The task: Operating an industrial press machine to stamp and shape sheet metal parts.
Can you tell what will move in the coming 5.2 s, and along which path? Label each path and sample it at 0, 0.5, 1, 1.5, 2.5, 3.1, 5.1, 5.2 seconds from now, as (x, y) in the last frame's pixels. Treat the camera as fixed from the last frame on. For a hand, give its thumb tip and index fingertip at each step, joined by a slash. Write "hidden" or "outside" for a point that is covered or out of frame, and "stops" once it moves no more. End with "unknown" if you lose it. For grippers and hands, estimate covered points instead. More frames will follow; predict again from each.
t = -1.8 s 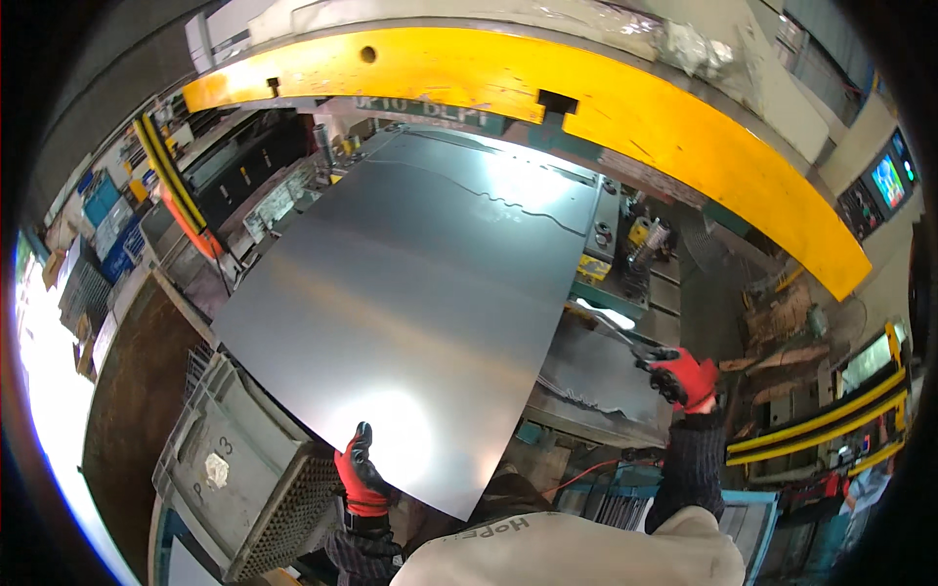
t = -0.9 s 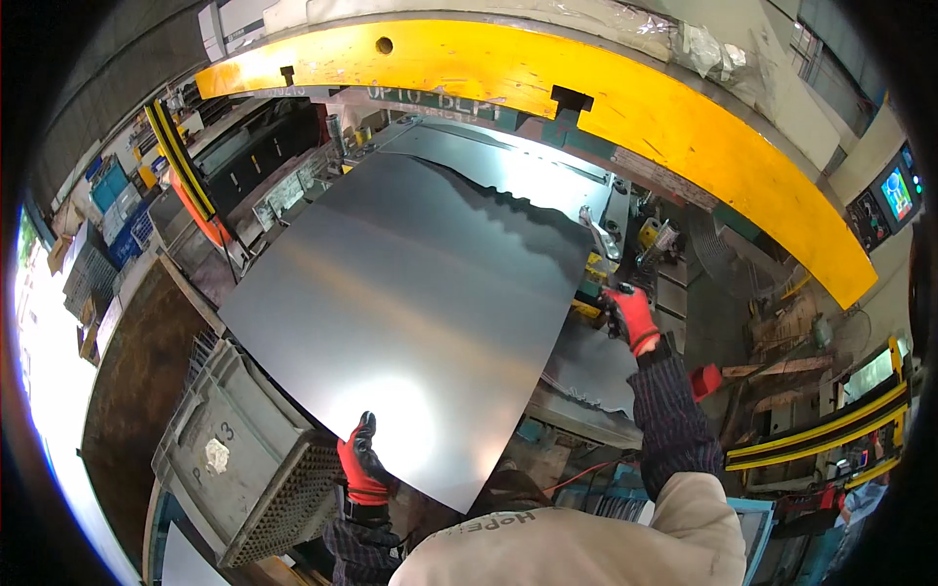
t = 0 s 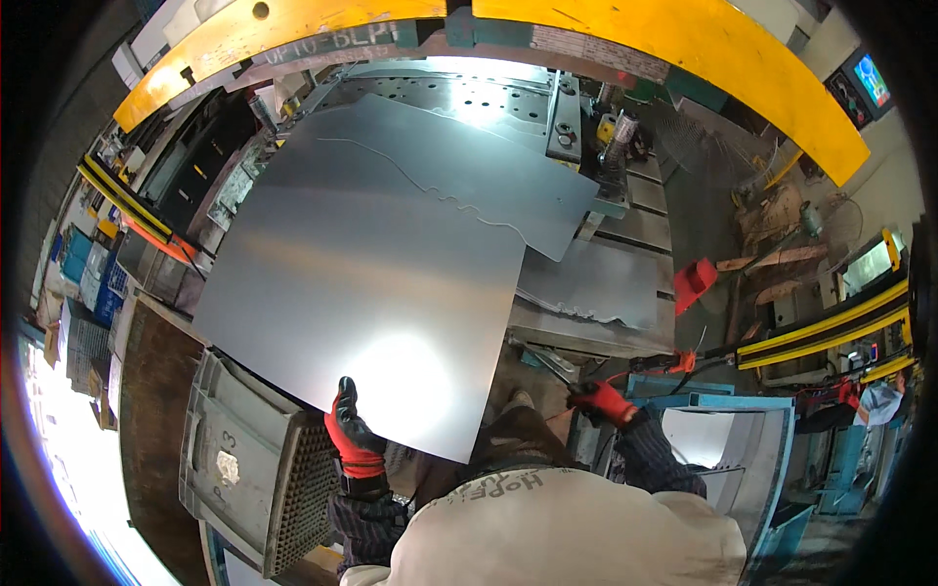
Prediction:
large steel sheet: (366, 286) (358, 288) (341, 296) (351, 275) (383, 255) (383, 251) (393, 178) (396, 178)
long metal tongs: (554, 366) (537, 330) (546, 341) stops
notched steel blank: (469, 168) (469, 168) (457, 197) (582, 257) (586, 297) (565, 273) (576, 272) (576, 272)
left hand: (344, 393)/(360, 386) (346, 390)/(363, 388) (352, 394)/(360, 384) (342, 386)/(356, 381) (329, 384)/(344, 378) (333, 388)/(348, 381) (417, 284)/(414, 256) (417, 283)/(413, 256)
right hand: (576, 395)/(574, 397) (561, 328)/(570, 323) (578, 265)/(565, 251) (699, 384)/(686, 366) (666, 342)/(658, 332) (647, 277)/(653, 271) (536, 288)/(542, 298) (536, 287)/(542, 299)

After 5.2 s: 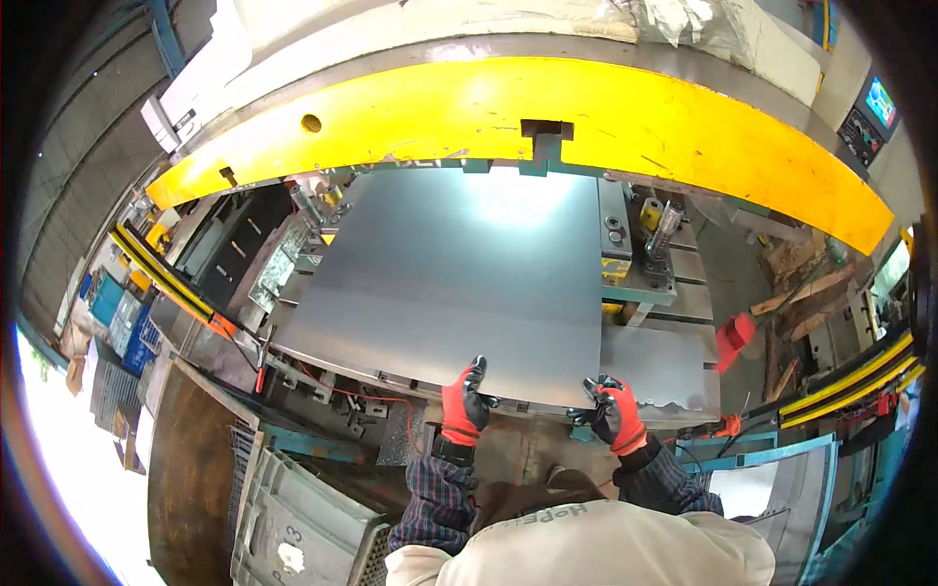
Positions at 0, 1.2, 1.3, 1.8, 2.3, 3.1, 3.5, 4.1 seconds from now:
large steel sheet: (462, 286) (438, 298) (453, 299) (458, 307) (458, 305) (453, 327) (446, 327) (428, 364)
notched steel blank: hidden hidden hidden hidden (483, 204) (483, 204) (464, 203) (454, 239)
left hand: (484, 386)/(480, 360) (482, 361)/(487, 358) (479, 362)/(484, 358) (477, 365)/(486, 356) (459, 387)/(461, 368) (467, 425)/(464, 409) (479, 430)/(474, 411) (431, 449)/(440, 435)
right hand: (600, 389)/(607, 399) (613, 490)/(611, 482) (609, 487)/(612, 481) (615, 453)/(605, 455) (585, 371)/(585, 363) (598, 272)/(610, 244) (582, 231)/(586, 229) (570, 285)/(572, 275)

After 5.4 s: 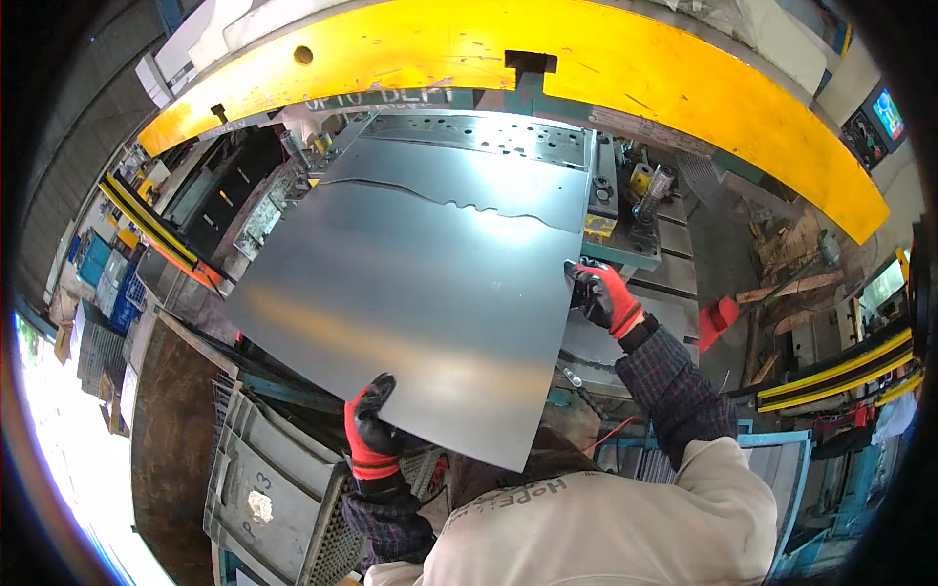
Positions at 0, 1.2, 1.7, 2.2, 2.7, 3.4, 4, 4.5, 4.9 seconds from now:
large steel sheet: (418, 315) (409, 322) (421, 304) (433, 288) (430, 299) (429, 297) (434, 279) (451, 296) (445, 260)
notched steel blank: (469, 179) (456, 178) (436, 166) (498, 188) (567, 276) (565, 365) (583, 322) (553, 311) (553, 311)
left hand: (388, 401)/(387, 382) (371, 412)/(371, 388) (340, 382)/(352, 359) (340, 361)/(338, 373) (338, 358)/(347, 352) (336, 357)/(347, 338) (337, 361)/(349, 341) (411, 382)/(421, 381) (466, 372)/(470, 350)
right hand: (584, 269)/(576, 269) (589, 244)/(576, 246) (586, 236)/(565, 235) (568, 251)/(568, 257) (619, 338)/(622, 321) (678, 435)/(670, 426) (676, 363)/(674, 352) (638, 364)/(626, 351) (563, 347)/(560, 340)

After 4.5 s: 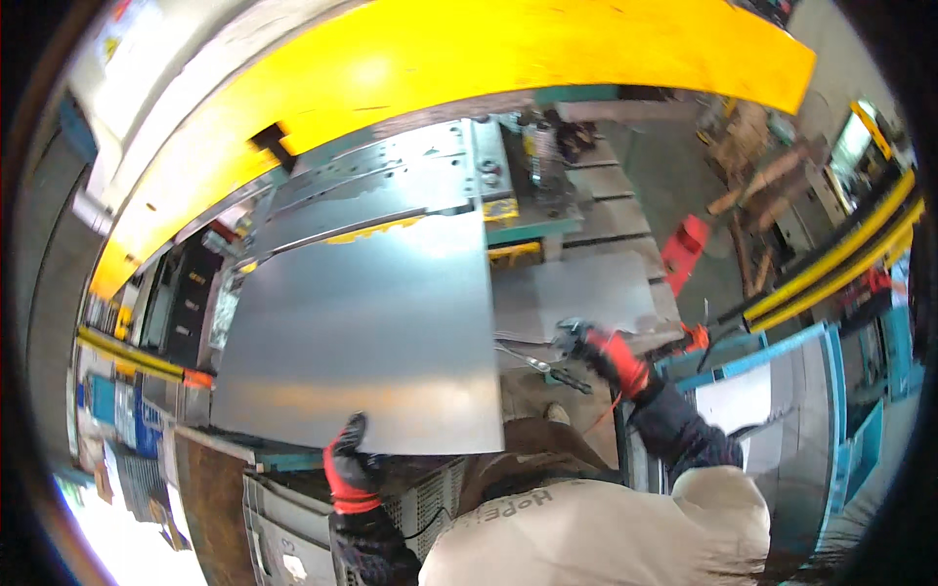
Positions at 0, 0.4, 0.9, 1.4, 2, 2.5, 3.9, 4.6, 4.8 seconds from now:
large steel sheet: (366, 340) (371, 299) (357, 241) (364, 222) (358, 215) (362, 213) (363, 219) (374, 197) (374, 197)
left hand: (359, 429)/(369, 425) (424, 397)/(419, 376) (383, 297)/(388, 282) (365, 278)/(376, 274) (366, 254)/(375, 260) (363, 261)/(371, 260) (463, 489)/(467, 483) (432, 463)/(424, 450) (483, 497)/(486, 491)
right hand: (586, 334)/(571, 324) (504, 343)/(501, 336) (493, 263)/(484, 267) (500, 259)/(496, 262) (502, 248)/(497, 251) (493, 244)/(490, 251) (426, 186)/(444, 157) (439, 478)/(423, 477) (517, 421)/(510, 423)

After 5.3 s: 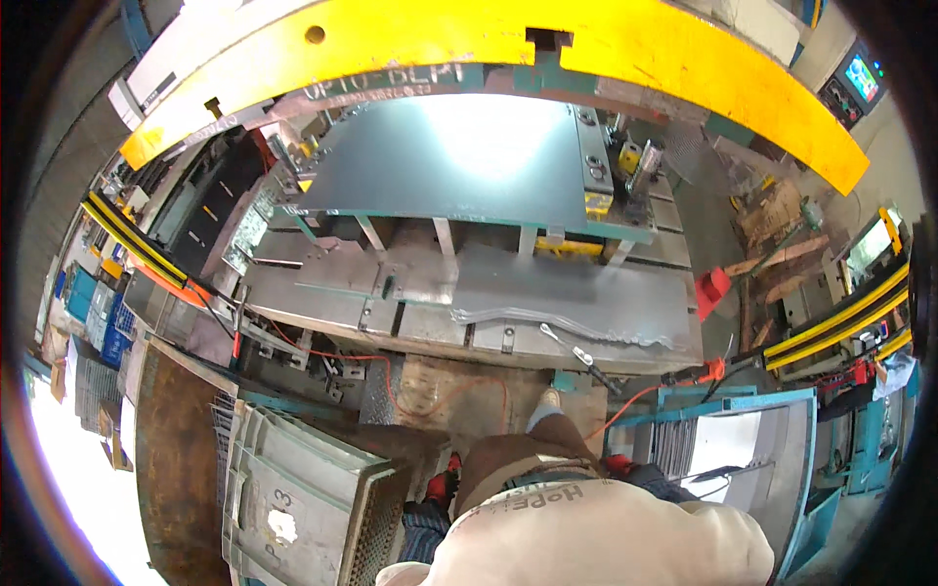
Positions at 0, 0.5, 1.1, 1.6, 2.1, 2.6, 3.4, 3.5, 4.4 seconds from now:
large steel sheet: (451, 158) (451, 158) (451, 158) (451, 158) (427, 194) (431, 245) (429, 247) (428, 248) (439, 232)
notched steel blank: hidden hidden hidden (461, 127) (461, 127) (461, 127) (461, 127) (461, 127) (453, 154)
left hand: (458, 471)/(460, 478) (456, 456)/(463, 467) (456, 456)/(467, 461) (474, 395)/(485, 398) (441, 209)/(450, 212) (438, 272)/(448, 276) (450, 273)/(457, 269) (449, 276)/(455, 271) (424, 270)/(425, 253)
right hand: (593, 464)/(596, 469) (583, 440)/(582, 436) (582, 447)/(582, 439) (591, 449)/(592, 446) (601, 450)/(605, 452) (608, 391)/(603, 395) (595, 264)/(584, 270) (593, 265)/(583, 269) (561, 200)/(570, 195)

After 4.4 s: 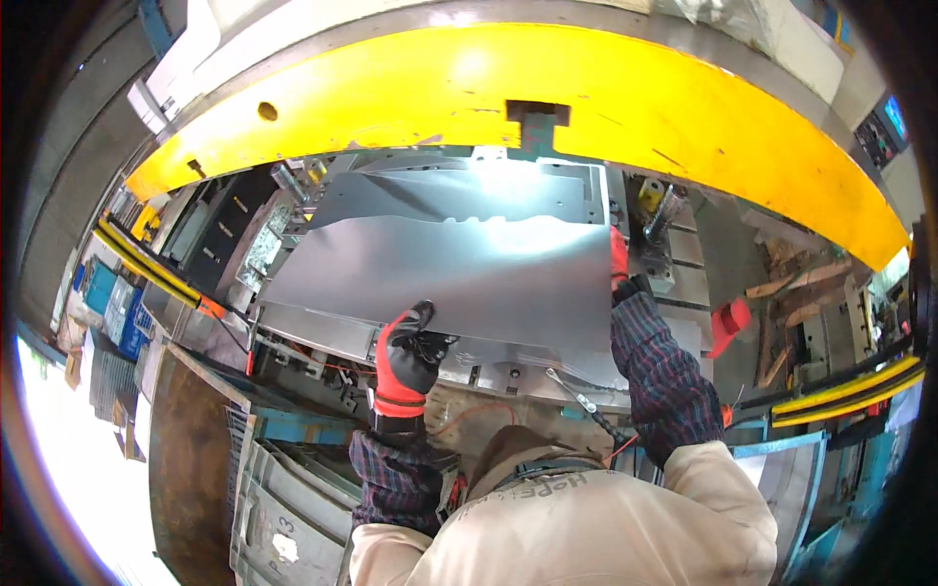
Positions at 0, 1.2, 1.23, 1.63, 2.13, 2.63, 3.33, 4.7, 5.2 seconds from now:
large steel sheet: (447, 275) (465, 269) (481, 264) (435, 279) (465, 274) (499, 275) (498, 279) (456, 289) (427, 232)
notched steel blank: (462, 195) (463, 203) (477, 196) (457, 209) (490, 202) (567, 394) (605, 354) (645, 344) (645, 344)
left hand: (423, 330)/(427, 309) (411, 308)/(418, 286) (426, 313)/(429, 289) (450, 322)/(457, 310) (419, 304)/(434, 292) (407, 305)/(418, 293) (412, 305)/(424, 295) (439, 339)/(442, 325) (435, 264)/(438, 259)
right hand: (582, 237)/(592, 230) (595, 268)/(598, 258) (605, 261)/(606, 256) (613, 264)/(603, 262) (616, 316)/(620, 286) (662, 418)/(656, 414) (703, 386)/(697, 381) (600, 358)/(583, 348) (585, 306)/(575, 309)

